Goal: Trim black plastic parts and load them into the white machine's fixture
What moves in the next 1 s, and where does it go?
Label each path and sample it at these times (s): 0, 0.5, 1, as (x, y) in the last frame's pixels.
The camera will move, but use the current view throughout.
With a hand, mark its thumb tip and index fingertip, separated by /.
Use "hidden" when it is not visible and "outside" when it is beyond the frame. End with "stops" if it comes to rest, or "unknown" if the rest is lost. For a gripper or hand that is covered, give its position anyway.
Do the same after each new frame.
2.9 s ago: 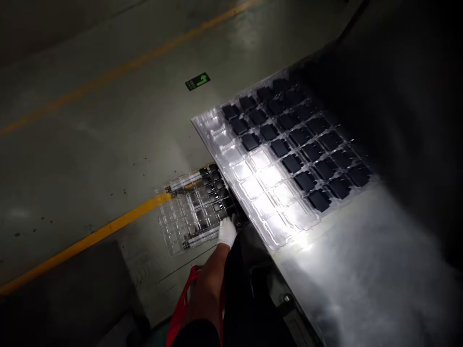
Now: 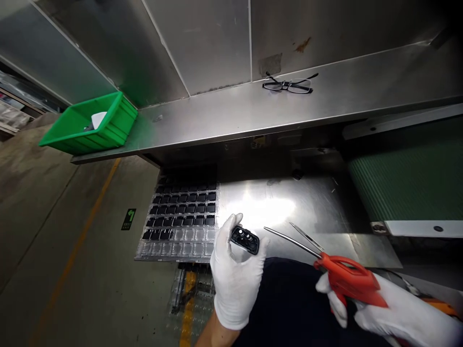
black plastic part: (245, 240) (255, 235) (273, 251)
left hand: (264, 240)/(235, 216) (273, 239)/(243, 214) (283, 246)/(280, 238)

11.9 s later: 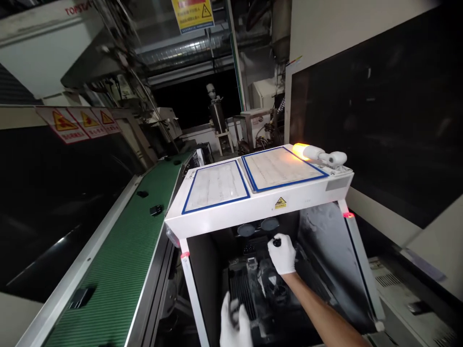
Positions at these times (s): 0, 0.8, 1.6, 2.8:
black plastic part: (235, 316) (252, 246) (251, 245) hidden
black plastic part: (277, 242) (278, 239) (274, 227) outside
left hand: (237, 310)/(224, 300) (252, 242)/(251, 243) (251, 243)/(252, 246) outside
right hand: (274, 240)/(275, 237) (276, 237)/(274, 235) (276, 226)/(272, 224) outside

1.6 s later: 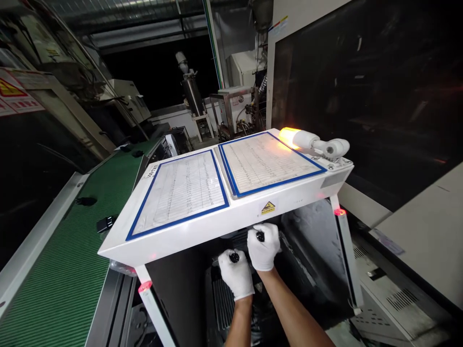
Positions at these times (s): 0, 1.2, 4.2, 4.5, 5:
black plastic part: (260, 236) outside hidden hidden hidden
left hand: (235, 254)/(235, 257) outside outside (202, 330)/(202, 309) (232, 274)/(235, 258)
right hand: (262, 235)/(258, 232) outside (272, 256)/(266, 250) (273, 256)/(265, 250) (274, 259)/(261, 249)

